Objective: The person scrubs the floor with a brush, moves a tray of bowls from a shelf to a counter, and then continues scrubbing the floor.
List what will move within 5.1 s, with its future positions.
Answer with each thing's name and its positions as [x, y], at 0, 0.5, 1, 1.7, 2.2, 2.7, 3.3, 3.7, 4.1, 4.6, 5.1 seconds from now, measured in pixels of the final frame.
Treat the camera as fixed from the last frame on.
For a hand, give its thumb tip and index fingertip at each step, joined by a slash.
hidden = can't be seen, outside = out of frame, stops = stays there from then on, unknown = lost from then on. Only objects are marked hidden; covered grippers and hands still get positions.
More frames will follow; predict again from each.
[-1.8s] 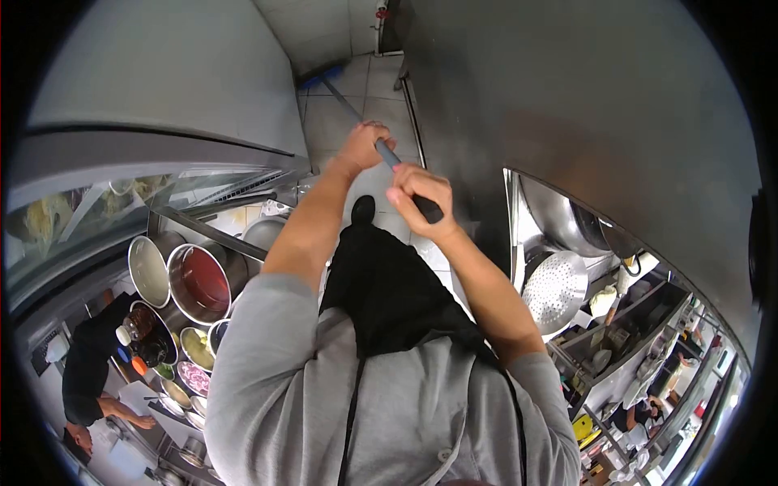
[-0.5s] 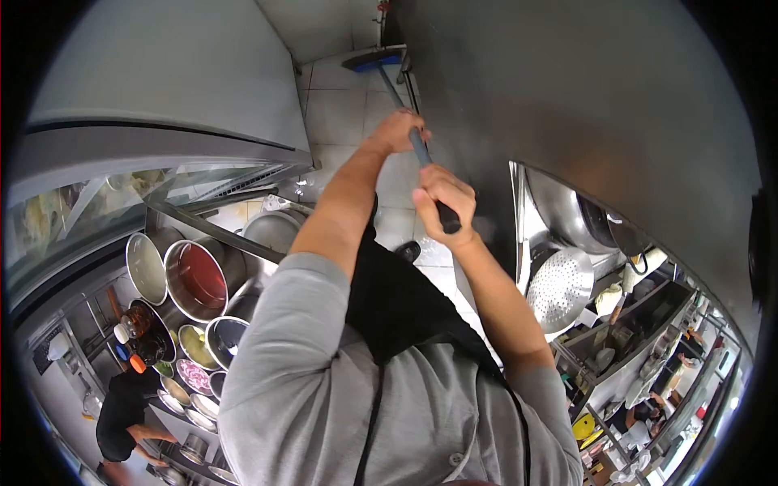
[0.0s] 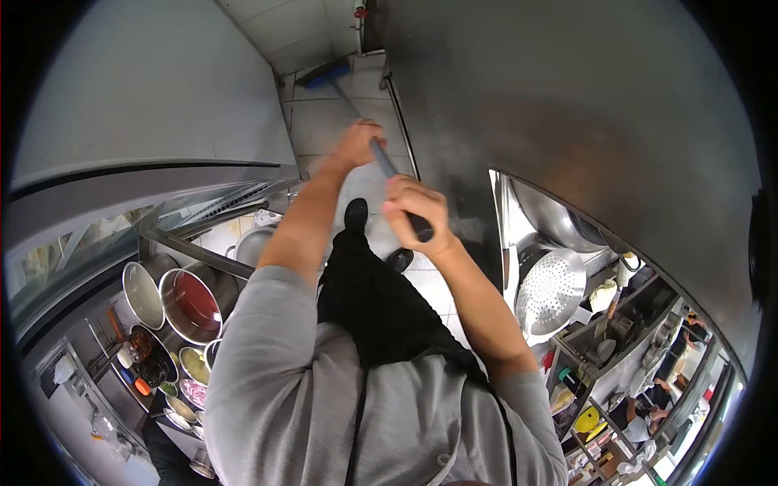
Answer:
blue floor brush with long grey handle: [350, 104] [333, 98] [340, 102] [329, 104] [311, 76] [322, 64] [324, 90] [364, 81] [331, 95] [326, 95] [372, 91]
left hand: [382, 144]/[372, 143] [370, 141]/[361, 140] [374, 143]/[366, 141] [379, 141]/[371, 137] [377, 92]/[367, 94] [385, 95]/[380, 96] [367, 124]/[362, 125] [399, 124]/[391, 123] [369, 127]/[365, 128] [369, 128]/[366, 126] [408, 134]/[403, 132]
right hand: [388, 204]/[399, 212] [364, 206]/[375, 211] [376, 201]/[394, 208] [386, 193]/[400, 205] [398, 169]/[411, 180] [405, 173]/[417, 182] [366, 187]/[374, 192] [416, 184]/[422, 192] [394, 190]/[399, 194] [388, 181]/[401, 188] [421, 190]/[429, 203]

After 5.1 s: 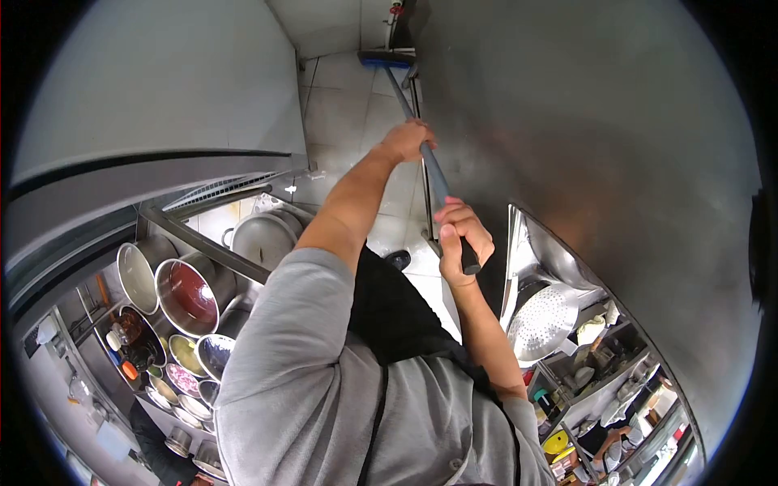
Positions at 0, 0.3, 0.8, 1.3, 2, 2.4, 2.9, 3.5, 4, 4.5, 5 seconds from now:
blue floor brush with long grey handle: [402, 101] [340, 146] [396, 265] [369, 173] [366, 174] [395, 316] [424, 389] [378, 291] [346, 247] [397, 357] [439, 425]
left hand: [429, 147]/[424, 144] [389, 159]/[380, 162] [439, 256]/[429, 259] [421, 192]/[410, 194] [403, 194]/[391, 191] [412, 298]/[402, 296] [435, 379]/[426, 376] [392, 279]/[394, 273] [356, 242]/[362, 223] [391, 328]/[387, 315] [433, 407]/[430, 397]
right hand: [442, 221]/[448, 235] [433, 245]/[444, 256] [475, 390]/[489, 393] [450, 340]/[459, 346] [417, 307]/[425, 317] [424, 421]/[434, 428] [440, 483]/[443, 484] [409, 416]/[408, 414] [369, 346]/[382, 352] [402, 467]/[413, 470] outside

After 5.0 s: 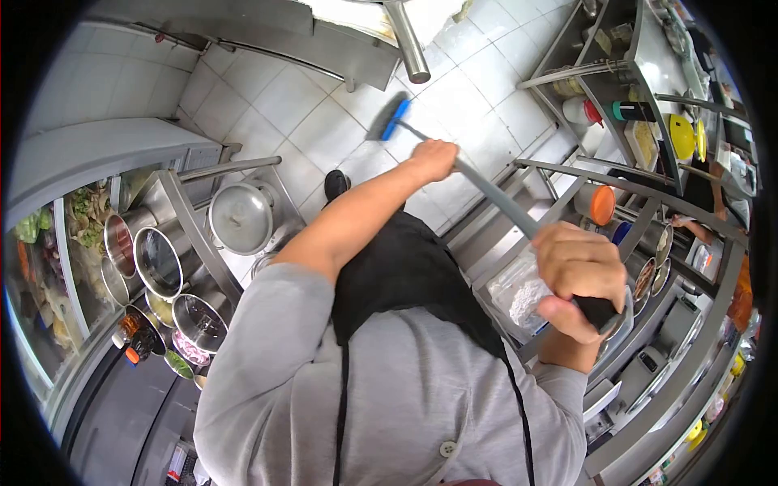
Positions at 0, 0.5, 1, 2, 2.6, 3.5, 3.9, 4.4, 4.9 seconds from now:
blue floor brush with long grey handle: [419, 135] [348, 131] [276, 123] [400, 146] [204, 92] [280, 123] [268, 136] [220, 123] [358, 132]
left hand: [462, 167]/[447, 161] [418, 168]/[419, 162] [315, 139]/[309, 140] [470, 208]/[457, 199] [260, 104]/[256, 94] [375, 134]/[369, 133] [385, 149]/[379, 144] [294, 133]/[296, 125] [448, 177]/[446, 174]
right hand: [538, 319]/[573, 293] [570, 418]/[594, 366] [343, 179]/[379, 192] [587, 462]/[589, 421] [256, 124]/[263, 122] [407, 179]/[421, 191] [535, 277]/[549, 262] [300, 162]/[312, 166] [435, 304]/[481, 300]

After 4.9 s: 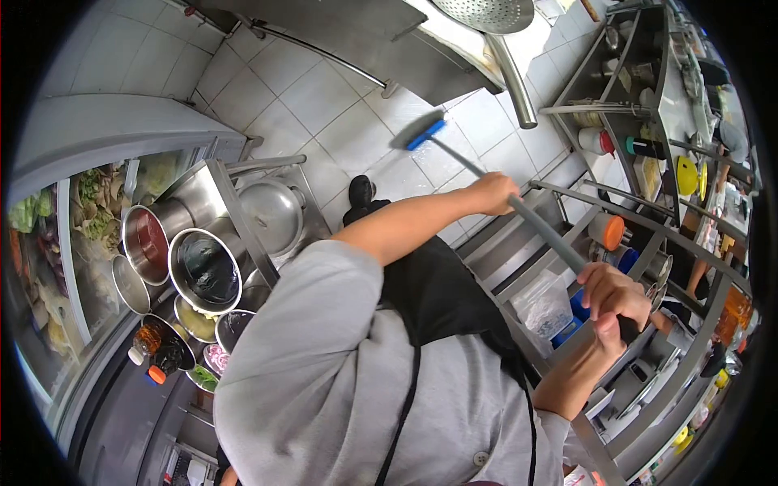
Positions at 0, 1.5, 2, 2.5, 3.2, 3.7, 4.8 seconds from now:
blue floor brush with long grey handle: [464, 162] [385, 122] [469, 178] [378, 133] [503, 169] [488, 155] [597, 143]
left hand: [512, 206]/[510, 204] [430, 154]/[423, 154] [526, 230]/[517, 223] [431, 170]/[417, 165] [534, 230]/[518, 223] [522, 211]/[505, 205] [566, 163]/[554, 163]
right hand: [603, 325]/[604, 320] [524, 246]/[528, 256] [642, 363]/[632, 358] [589, 267]/[583, 274] [588, 341]/[598, 350] [662, 351]/[648, 352] [678, 247]/[675, 252]

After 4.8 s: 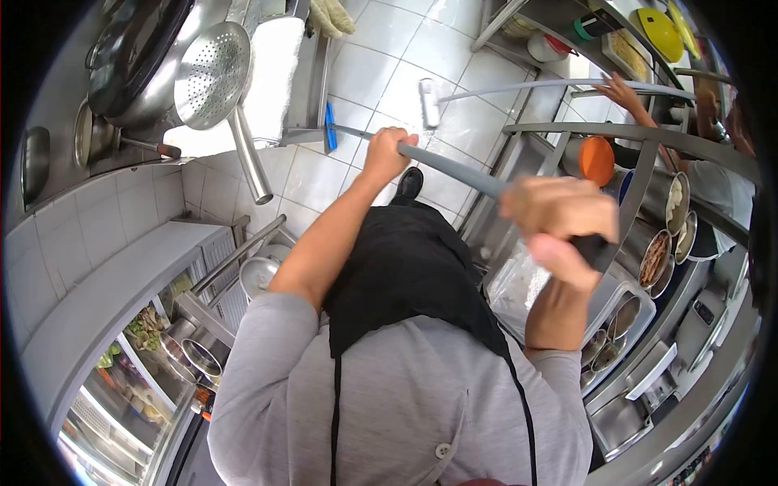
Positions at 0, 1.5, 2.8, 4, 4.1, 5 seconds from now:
blue floor brush with long grey handle: [359, 134] [167, 247] [129, 278] [121, 260] [117, 264] [120, 239]
left hand: [422, 140]/[409, 150] [214, 206]/[210, 210] [130, 237]/[138, 245] [135, 228]/[140, 232] [130, 230]/[135, 234] [140, 203]/[139, 204]
right hand: [539, 260]/[568, 254] [169, 269]/[176, 268] [115, 280]/[120, 273] [120, 267]/[122, 260] [115, 270]/[117, 264] [110, 242]/[115, 239]

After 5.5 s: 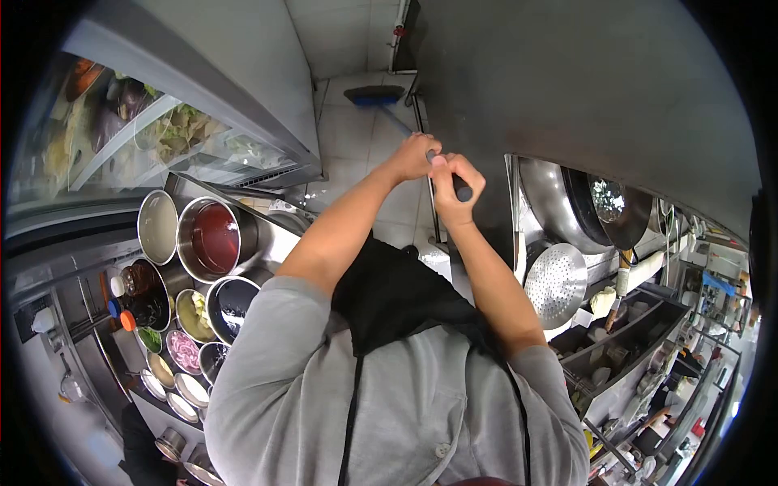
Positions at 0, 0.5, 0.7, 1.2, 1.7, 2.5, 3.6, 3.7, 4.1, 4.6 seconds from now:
blue floor brush with long grey handle: [399, 123] [395, 125] [399, 129] [391, 126] [380, 128] [382, 141] [383, 145] [387, 154] [379, 165] [376, 193]
left hand: [435, 166]/[431, 156] [436, 169]/[429, 161] [436, 181]/[432, 172] [421, 182]/[418, 173] [411, 178]/[404, 173] [400, 188]/[391, 188] [398, 188]/[392, 189] [406, 194]/[397, 196] [420, 198]/[409, 203] [444, 212]/[428, 219]
right hand: [432, 158]/[440, 176] [429, 169]/[435, 184] [428, 188]/[437, 204] [407, 196]/[420, 208] [392, 203]/[408, 213] [385, 229]/[401, 235] [388, 234]/[406, 236] [396, 249]/[417, 250] [410, 243]/[428, 248] [423, 273]/[453, 279]

